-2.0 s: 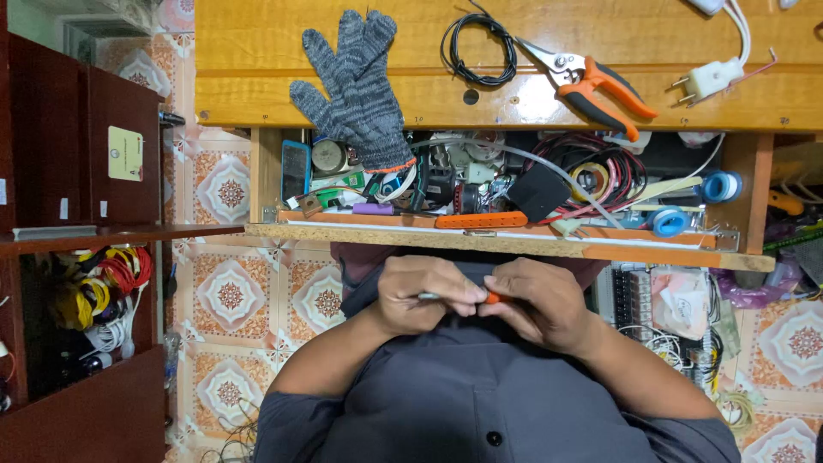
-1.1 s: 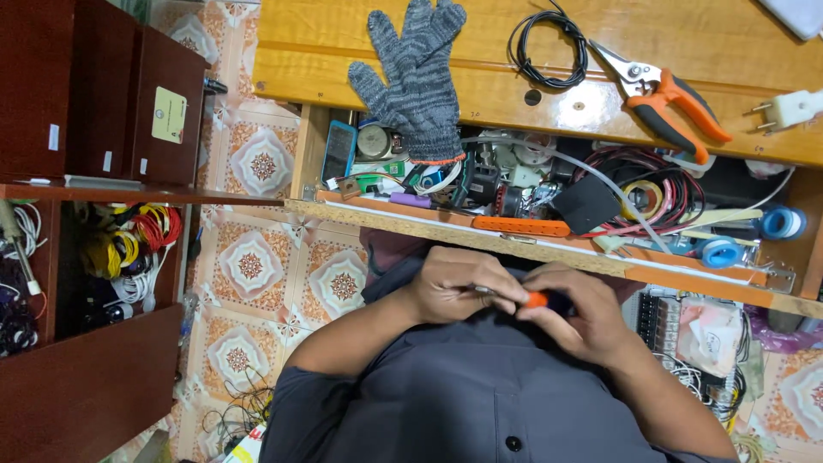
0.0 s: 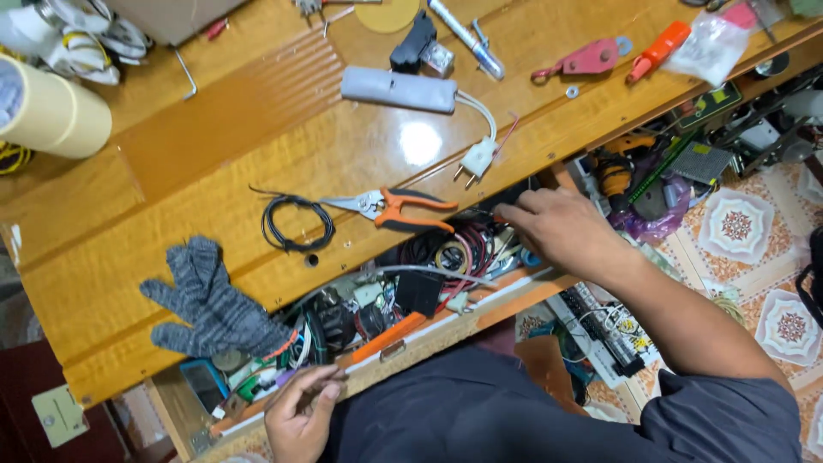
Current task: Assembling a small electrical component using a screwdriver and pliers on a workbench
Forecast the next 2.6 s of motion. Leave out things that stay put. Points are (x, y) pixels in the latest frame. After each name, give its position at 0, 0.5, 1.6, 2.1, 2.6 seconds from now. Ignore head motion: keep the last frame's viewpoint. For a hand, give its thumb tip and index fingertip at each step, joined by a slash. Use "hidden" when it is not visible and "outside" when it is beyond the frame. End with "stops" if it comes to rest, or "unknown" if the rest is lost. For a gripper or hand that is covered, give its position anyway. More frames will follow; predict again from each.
white marker with blue cap: (465, 37) (465, 37) (425, 16) outside outside
black relay with clear cover: (419, 46) (419, 46) (404, 46) outside hidden
right hand: (516, 223)/(501, 211) (496, 107)/(490, 83) (417, 68)/(426, 25) outside outside

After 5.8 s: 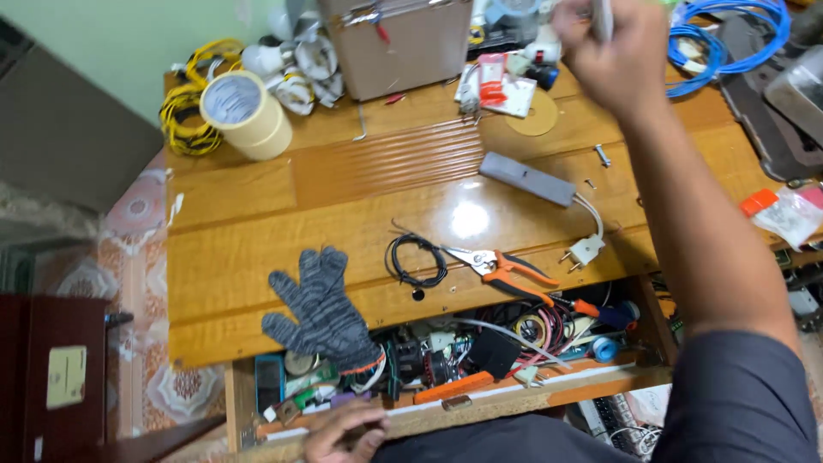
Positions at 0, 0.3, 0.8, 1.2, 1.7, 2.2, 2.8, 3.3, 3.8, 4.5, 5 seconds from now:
white marker with blue cap: (602, 18) (422, 389) (486, 62) (490, 58) (461, 91) (515, 138) (490, 304) (560, 134) (558, 176) stops
clear plastic cup: (575, 22) (348, 380) (21, 344) (100, 313) hidden hidden hidden hidden hidden hidden hidden
red and white packet: (491, 78) (491, 78) (487, 90) (486, 77) (472, 86) (521, 120) (482, 284) (554, 145) (584, 175) stops
white lamp socket with flexible neck and plug: (545, 46) (545, 46) (545, 46) (545, 46) (545, 46) (558, 50) (426, 148) (283, 262) (373, 240) (378, 295) (369, 279)
left hand: (382, 430)/(383, 410) (366, 424)/(323, 331) (54, 336)/outside (110, 307)/(63, 310) (87, 319)/(55, 312) (51, 346)/(29, 330) (380, 249)/(397, 236) (273, 230)/(326, 227) (353, 236)/(368, 226) (398, 283)/(386, 250) (382, 270)/(381, 249)
right hand: (557, 63)/(537, 50) (415, 400)/(395, 396) (481, 83)/(498, 67) (487, 87)/(510, 65) (460, 108)/(486, 96) (498, 131)/(519, 115) (460, 284)/(454, 257) (553, 155)/(575, 128) (419, 311)/(430, 249) (402, 327)/(405, 293) (596, 322)/(597, 294)

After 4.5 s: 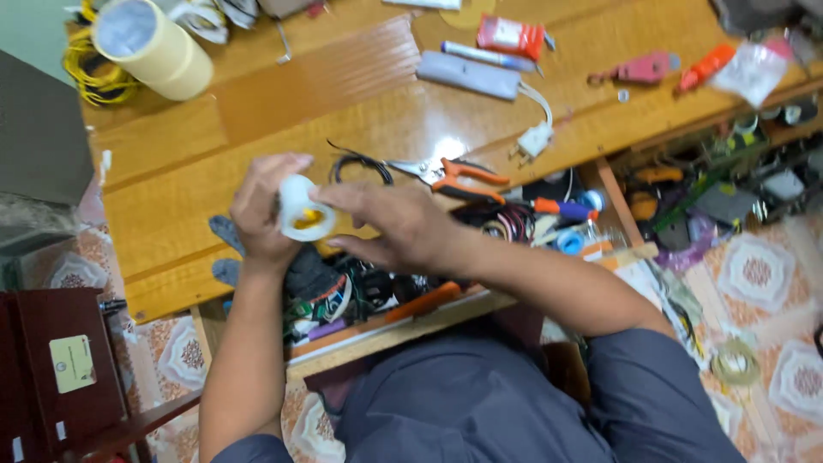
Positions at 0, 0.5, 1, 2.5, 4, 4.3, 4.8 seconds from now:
orange and blue screwdriver: (550, 207) (548, 205) (532, 194) (392, 189) stops
white lamp socket with flexible neck and plug: (304, 208) (296, 199) (317, 174) (350, 180) stops
left hand: (326, 196)/(307, 163) (309, 185)/(306, 165) (298, 169)/(305, 156) (334, 182)/(339, 151) (342, 188)/(334, 174) stops
right hand: (326, 233)/(314, 192) (557, 221)/(556, 193) (557, 221)/(556, 191) (407, 208)/(402, 206) stops

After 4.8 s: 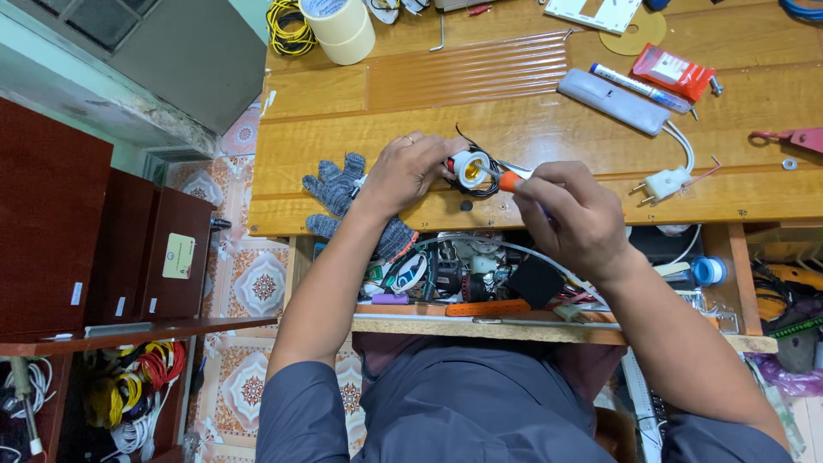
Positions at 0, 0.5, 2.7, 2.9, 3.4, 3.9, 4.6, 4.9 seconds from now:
orange and blue screwdriver: (512, 181) (515, 180) (516, 150) (516, 153) (513, 159) (524, 161) (533, 117) (531, 139)
white lamp socket with flexible neck and plug: (469, 168) (468, 162) (469, 139) (469, 139) (466, 149) (471, 154) (473, 124) (468, 143)
right hand: (519, 197)/(516, 190) (513, 192)/(518, 190) (524, 169)/(527, 157) (521, 166)/(525, 160) (515, 169)/(527, 144) (537, 159)/(541, 142) (544, 107)/(557, 86) (539, 135)/(554, 111)

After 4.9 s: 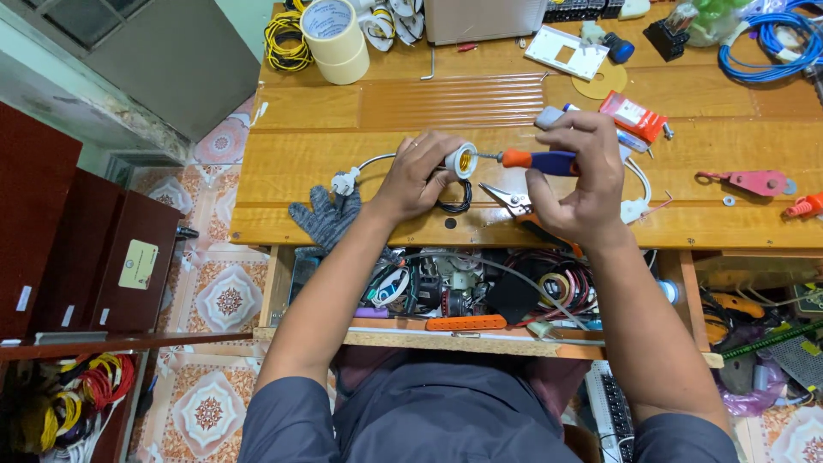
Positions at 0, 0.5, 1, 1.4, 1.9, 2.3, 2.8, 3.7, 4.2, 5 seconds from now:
orange and blue screwdriver: (519, 158) (523, 166) (525, 165) (532, 151) (539, 144) (541, 144) (548, 139) (532, 147) (529, 151) (519, 173)
white lamp socket with flexible neck and plug: (460, 159) (462, 166) (457, 159) (452, 164) (455, 158) (455, 158) (455, 158) (447, 156) (447, 151) (442, 152)
left hand: (461, 177)/(468, 141) (462, 185)/(471, 149) (461, 178)/(463, 143) (457, 178)/(457, 146) (475, 139)/(484, 112) (485, 138)/(494, 129) (467, 121)/(473, 116) (453, 177)/(452, 131) (446, 159)/(450, 132) (439, 165)/(443, 131)
right hand: (526, 154)/(540, 135) (543, 157)/(555, 146) (546, 153)/(559, 150) (556, 139)/(568, 137) (567, 134)/(577, 131) (567, 134)/(577, 131) (571, 132)/(581, 127) (549, 140)/(561, 137) (547, 144)/(559, 141) (539, 171)/(552, 170)

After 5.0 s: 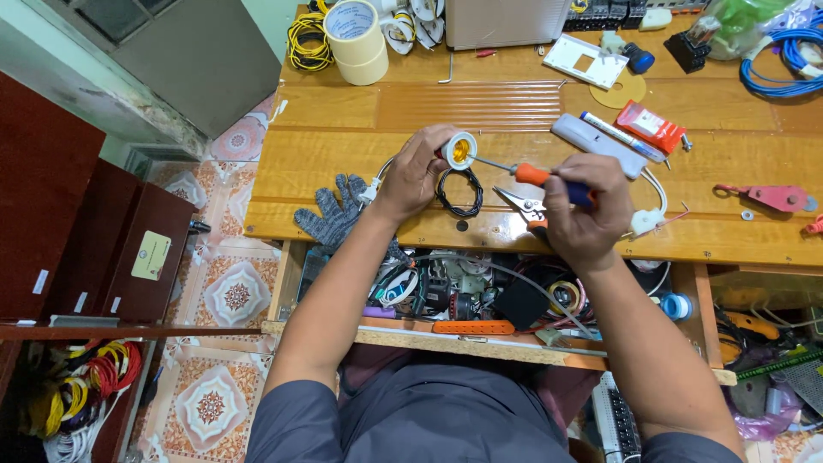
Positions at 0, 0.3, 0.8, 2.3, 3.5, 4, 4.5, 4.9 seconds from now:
orange and blue screwdriver: (534, 175) (525, 172) (514, 175) (525, 176) (523, 172) stops
white lamp socket with flexible neck and plug: (458, 150) (466, 157) stops
left hand: (453, 165)/(458, 132) (460, 171)/(467, 140) (463, 169)/(472, 144) (470, 174)/(479, 149) (468, 171)/(477, 146) stops
right hand: (554, 174)/(567, 174) (539, 175)/(551, 173) (520, 180)/(532, 180) (539, 178)/(554, 165) (532, 170)/(537, 151) (532, 171)/(538, 162) (528, 178)/(525, 166) (531, 174)/(532, 162)

